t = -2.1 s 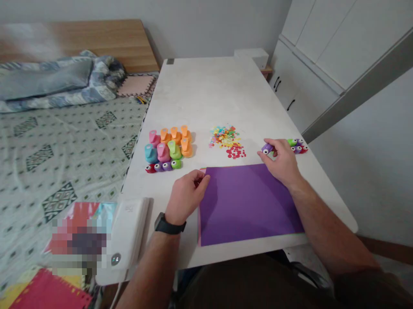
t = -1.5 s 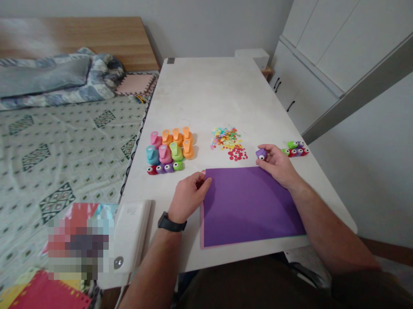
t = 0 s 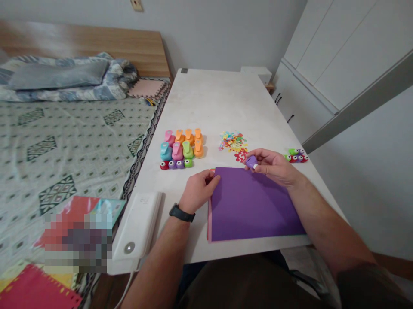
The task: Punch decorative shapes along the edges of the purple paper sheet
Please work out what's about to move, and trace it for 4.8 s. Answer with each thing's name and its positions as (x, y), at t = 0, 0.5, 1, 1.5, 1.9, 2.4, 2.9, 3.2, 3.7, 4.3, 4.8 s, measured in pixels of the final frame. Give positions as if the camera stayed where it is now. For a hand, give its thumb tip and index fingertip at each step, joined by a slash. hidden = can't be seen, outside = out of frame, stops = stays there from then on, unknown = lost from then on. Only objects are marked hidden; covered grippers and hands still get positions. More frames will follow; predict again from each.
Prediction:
small purple craft punch: (252, 162) (226, 162) (224, 163) (225, 163) (224, 164) (222, 167) stops
right hand: (255, 170)/(248, 157) (228, 169)/(222, 159) (225, 169)/(218, 160) (226, 168)/(219, 160) (226, 168)/(219, 161) (224, 173)/(217, 165) (224, 173)/(216, 165) (224, 174)/(217, 167) (224, 174)/(218, 169) stops

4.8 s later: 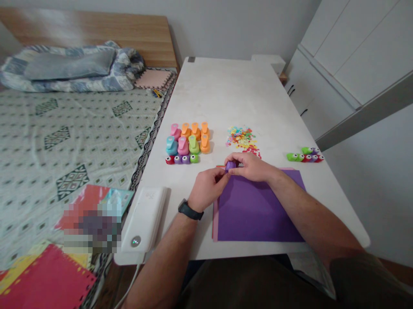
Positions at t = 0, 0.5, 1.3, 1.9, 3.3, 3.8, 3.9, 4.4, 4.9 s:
small purple craft punch: (230, 167) (235, 158) (249, 142) (252, 139) (248, 144) (244, 148) (243, 148) (241, 149) (244, 146)
right hand: (230, 174)/(226, 168) (234, 165)/(230, 158) (249, 136)/(248, 144) (256, 127)/(250, 140) (244, 148)/(242, 142) (240, 153)/(238, 147) (240, 153)/(237, 148) (237, 154)/(236, 148) (240, 151)/(238, 144)

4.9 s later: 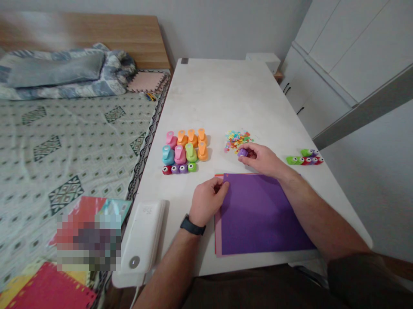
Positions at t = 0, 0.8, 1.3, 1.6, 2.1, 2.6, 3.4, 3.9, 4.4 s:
small purple craft punch: (243, 154) (246, 153) (247, 149) (245, 152) (243, 156) (248, 151) (260, 145) (281, 145) (297, 142)
right hand: (239, 159)/(237, 151) (241, 159)/(239, 151) (243, 155)/(241, 148) (240, 158)/(237, 150) (239, 162)/(235, 153) (247, 157)/(246, 147) (260, 150)/(257, 142) (283, 149)/(278, 142) (299, 145)/(295, 141)

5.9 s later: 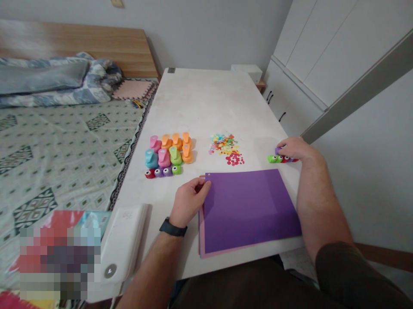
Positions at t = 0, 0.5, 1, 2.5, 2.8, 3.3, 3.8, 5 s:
small purple craft punch: (278, 150) (276, 146) (213, 157) (184, 170) stops
small green craft punch: (282, 153) (282, 153) (282, 153) (282, 153) (283, 152) (284, 152) (261, 144) (215, 167)
right hand: (280, 152)/(278, 152) (276, 147)/(275, 145) (215, 160)/(210, 154) (212, 160)/(212, 157) (270, 141)/(271, 137) (287, 152)/(286, 149) (264, 146)/(265, 142) (218, 175)/(214, 166)

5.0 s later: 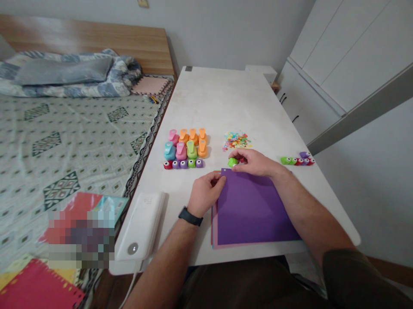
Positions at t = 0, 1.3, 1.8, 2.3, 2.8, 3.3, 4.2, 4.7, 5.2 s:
small green craft punch: (232, 162) (230, 169) stops
right hand: (233, 170)/(230, 162) (231, 176)/(225, 168) (231, 177)/(225, 169) (230, 178)/(225, 170) stops

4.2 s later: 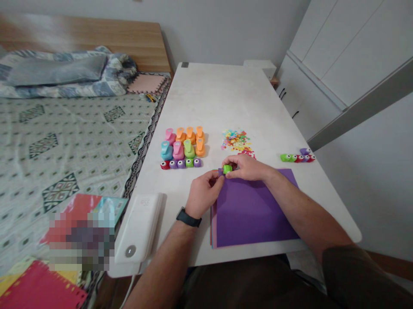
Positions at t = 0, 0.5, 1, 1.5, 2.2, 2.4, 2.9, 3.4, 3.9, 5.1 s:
small green craft punch: (227, 169) (227, 170) (227, 170) (227, 170) (226, 171) (226, 171) (226, 172) (227, 169) (236, 155) (243, 148)
right hand: (228, 177)/(222, 170) (227, 177)/(223, 171) (227, 178)/(223, 171) (227, 178)/(223, 172) (229, 177)/(223, 173) (228, 177)/(222, 172) (229, 177)/(223, 173) (230, 177)/(223, 169) (236, 161)/(232, 154) (242, 146)/(243, 150)

